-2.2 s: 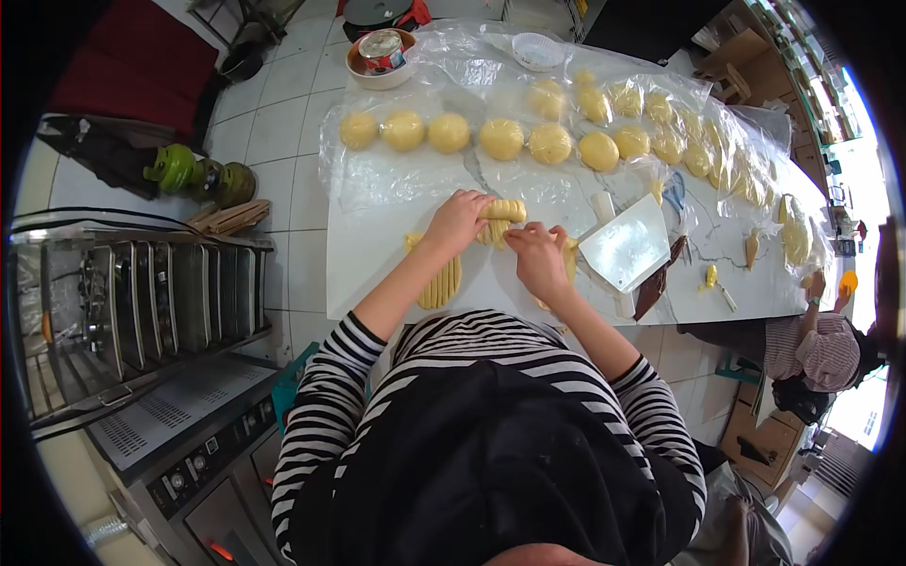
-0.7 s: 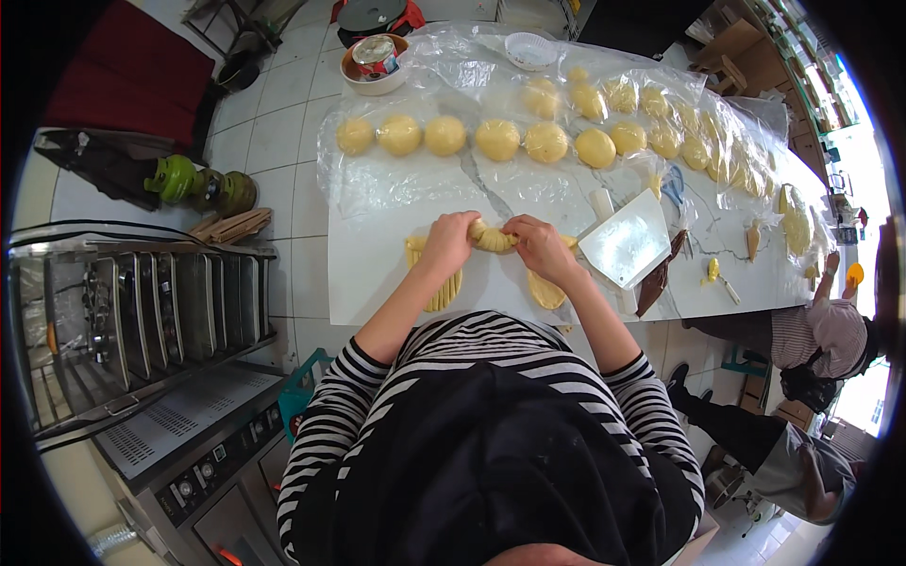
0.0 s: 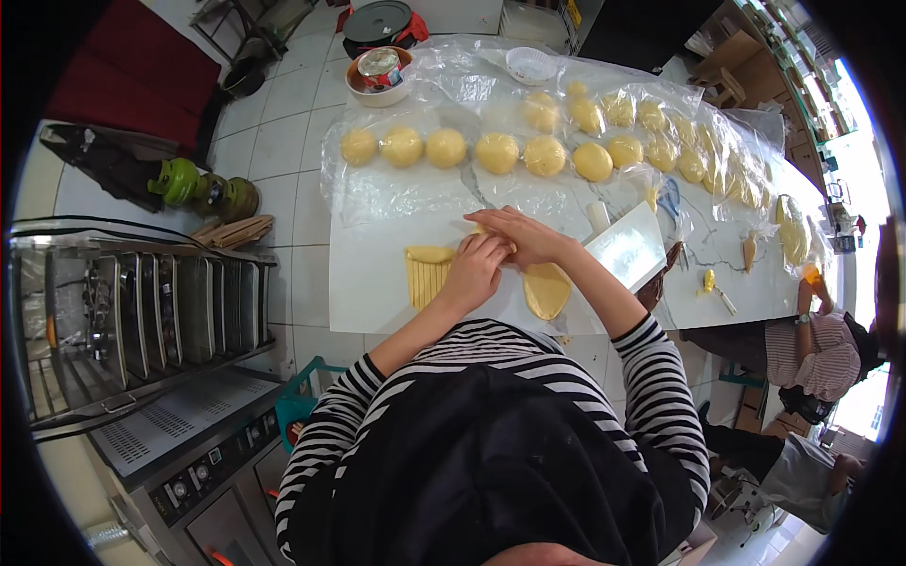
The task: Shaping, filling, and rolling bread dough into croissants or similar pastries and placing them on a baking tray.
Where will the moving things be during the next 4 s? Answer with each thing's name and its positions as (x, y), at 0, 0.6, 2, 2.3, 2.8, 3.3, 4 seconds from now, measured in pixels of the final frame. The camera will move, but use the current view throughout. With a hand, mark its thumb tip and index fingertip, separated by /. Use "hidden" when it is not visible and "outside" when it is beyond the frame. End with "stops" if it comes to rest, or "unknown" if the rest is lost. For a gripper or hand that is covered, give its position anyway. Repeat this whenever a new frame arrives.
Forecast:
yellow pastry dough piece: (498, 243) (497, 243) (505, 221) (505, 212) (509, 220) stops
left hand: (491, 262)/(508, 246) (499, 256)/(484, 215) (505, 231)/(505, 206) (486, 221)/(484, 196) (497, 237)/(499, 218) (515, 306)/(544, 297) (546, 248)/(545, 240)
right hand: (504, 257)/(472, 218) (511, 254)/(485, 219) (517, 232)/(515, 201) (521, 225)/(516, 197) (513, 235)/(513, 200) (574, 308)/(566, 286) (560, 252)/(557, 249)

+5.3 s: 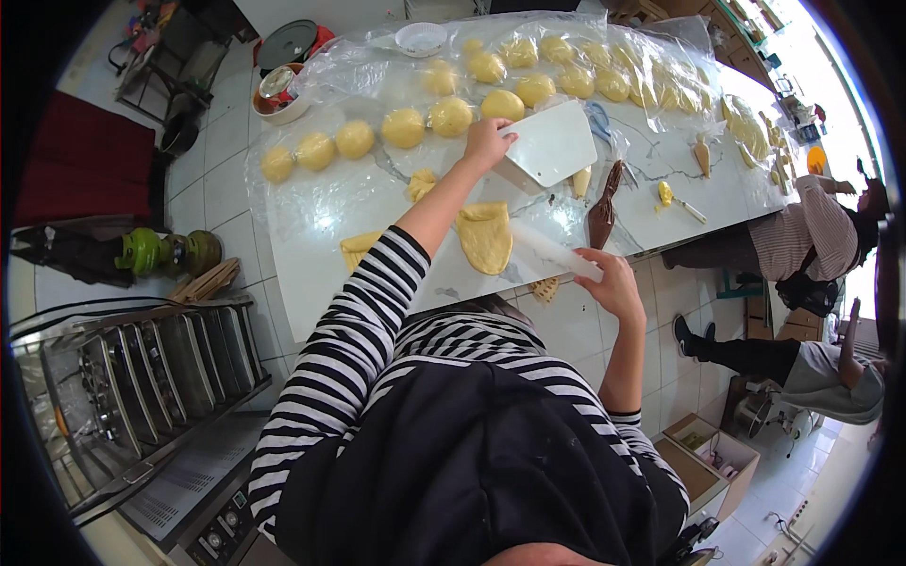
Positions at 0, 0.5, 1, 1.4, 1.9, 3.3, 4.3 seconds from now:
yellow pastry dough piece: (486, 236) (486, 236) (486, 236) (486, 236) (486, 233) (490, 244) (459, 235)
white plastic dough scraper: (549, 143) (540, 153) (540, 153) (540, 153) (540, 153) (557, 230) (502, 267)
white rolling pin: (556, 250) (494, 225) (489, 258) (492, 292) (652, 176) (639, 185) (639, 185)
left hand: (517, 133)/(509, 120) (465, 170)/(460, 143) (485, 255)/(469, 216) (458, 305)/(475, 286) (504, 295)/(515, 258) (484, 218)/(485, 206) (319, 234)/(324, 219)
right hand: (578, 274)/(580, 247) (522, 203)/(514, 180) (502, 255)/(510, 218) (529, 302)/(510, 284) (640, 198)/(656, 185) (578, 215)/(589, 192) (502, 254)/(514, 226)

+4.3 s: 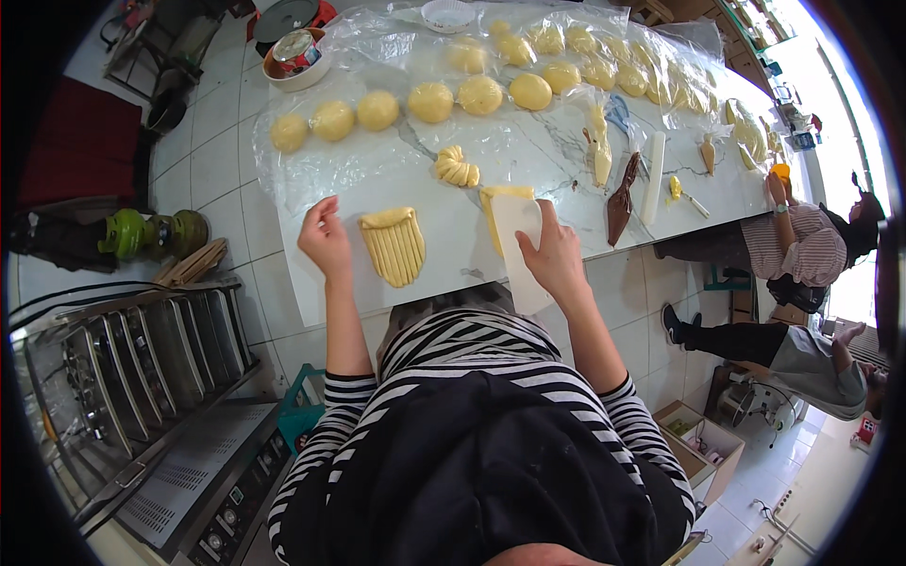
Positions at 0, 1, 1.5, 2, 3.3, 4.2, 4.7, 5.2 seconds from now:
white plastic dough scraper: (524, 249) (535, 255) (528, 256) (517, 252) (539, 285) (534, 278) (541, 257) (539, 269)
left hand: (330, 210)/(336, 194) (318, 226)/(323, 213) unknown
right hand: (527, 236)/(539, 208) (543, 241)/(547, 216) (534, 241)/(538, 215) (529, 247)/(529, 217) (550, 272)/(554, 249) (545, 267)/(550, 240) (548, 238)/(554, 214) (549, 258)/(554, 233)

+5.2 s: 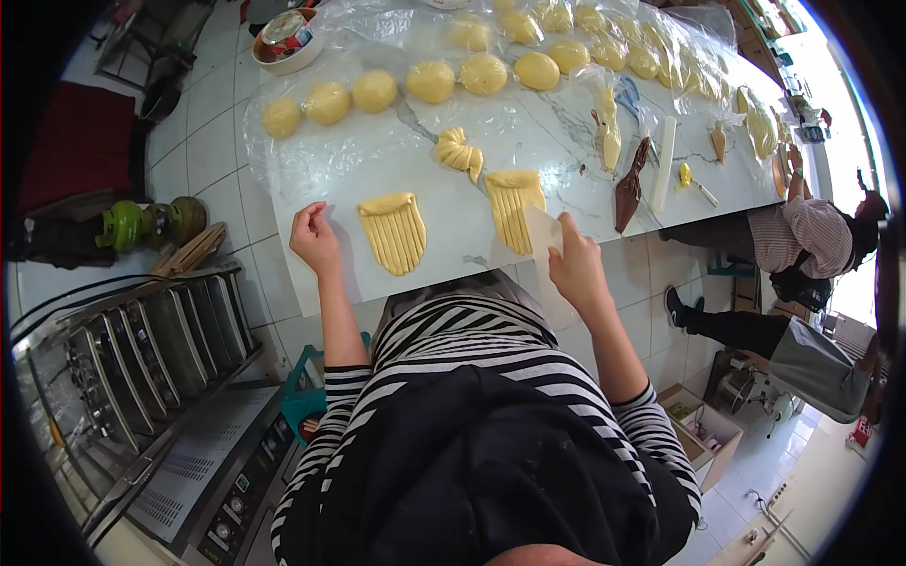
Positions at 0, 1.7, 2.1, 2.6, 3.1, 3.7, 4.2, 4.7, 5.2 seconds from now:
yellow pastry dough piece: (514, 209) (514, 209) (514, 209) (514, 209) (514, 209) (520, 210) (526, 219) (523, 234) (531, 253)
white plastic dough scraper: (545, 259) (554, 241) (574, 247) (560, 231) (635, 143) (634, 121) stops
left hand: (314, 213)/(321, 200) (313, 212)/(319, 200) (314, 211)/(320, 200) (312, 211)/(319, 198) (361, 169)/(364, 144) (499, 185)/(500, 171) (508, 202)/(509, 184) (507, 235)/(509, 210) (504, 265)/(513, 244)
right hand: (555, 246)/(560, 220) (562, 227)/(567, 199) (582, 229)/(594, 203) (569, 215)/(573, 190) (659, 144)/(669, 132) (526, 187)/(517, 166) (528, 193)/(520, 176) (531, 223)/(527, 212) (547, 253)/(539, 239)

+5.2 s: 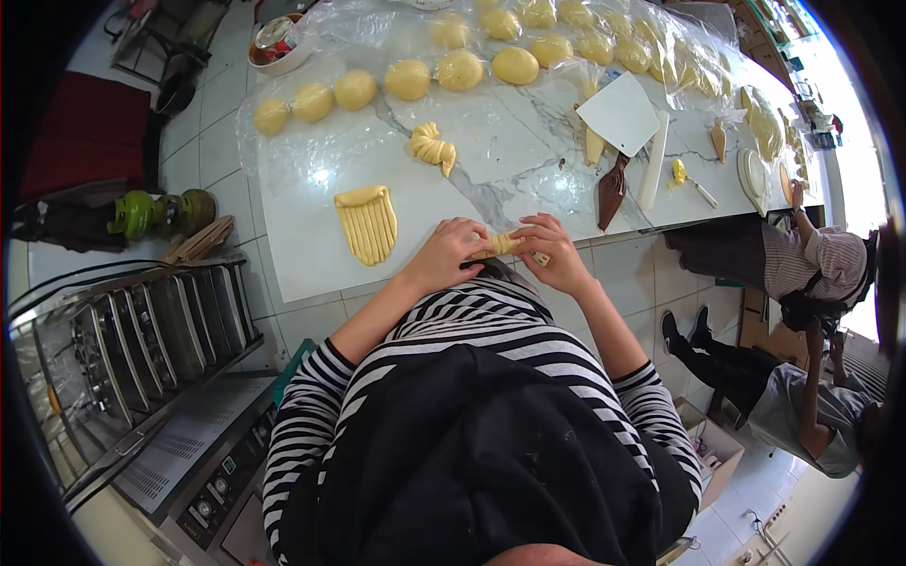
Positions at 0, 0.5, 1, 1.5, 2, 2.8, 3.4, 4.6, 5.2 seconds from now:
yellow pastry dough piece: (497, 245) (498, 237) (498, 233) (504, 235) (514, 189) stops
yellow pastry dough piece: (367, 224) (367, 224) (367, 224) (367, 224) (367, 224) (367, 224) (369, 223) (374, 247) (385, 271)
left hand: (479, 260)/(487, 238) (482, 222)/(485, 206) (471, 218)/(487, 204) (495, 248)/(501, 230) (503, 202)/(507, 180) (366, 190)/(366, 167) (361, 203)/(355, 188) (373, 257)/(368, 238) (381, 289)/(374, 264)
right hand: (524, 249)/(514, 234) (524, 238)/(508, 214) (515, 241)/(489, 201) (514, 242)/(491, 211) (525, 203)/(510, 169) (469, 192)/(466, 151) (375, 196)/(368, 180) (400, 251)/(390, 233) (418, 270)/(396, 253)

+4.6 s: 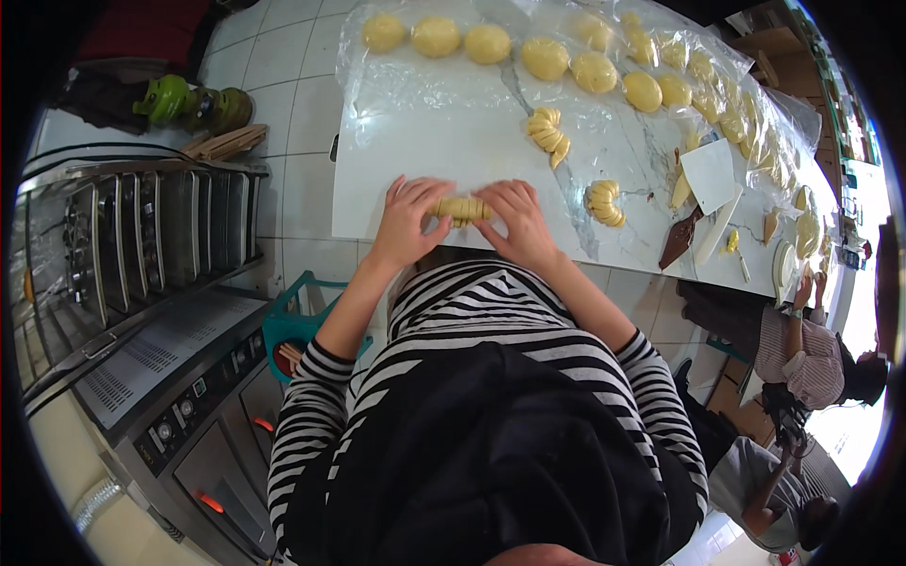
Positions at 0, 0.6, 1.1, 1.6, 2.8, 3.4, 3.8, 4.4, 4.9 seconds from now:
yellow pastry dough piece: (460, 209) (460, 238) (463, 222) (471, 227) (458, 223) (547, 307) (550, 315) (452, 273) (407, 229)
metal baking tray with buns: hidden hidden hidden hidden hidden (468, 233) (467, 229) (465, 277) (471, 283)
left hand: (449, 219)/(450, 198) (443, 253)/(448, 225) (438, 208)/(447, 187) (458, 230)/(465, 215) (456, 241)/(448, 215) (449, 238)/(436, 237) (438, 220)/(435, 212) (456, 359)/(450, 353) (458, 375)/(454, 374)
right hand: (480, 223)/(477, 201) (489, 247)/(476, 222) (490, 227)/(472, 197) (481, 232)/(434, 199) (473, 223)/(454, 201) (548, 307)/(532, 290) (552, 319)/(542, 304) (462, 273)/(458, 248) (419, 229)/(408, 204)

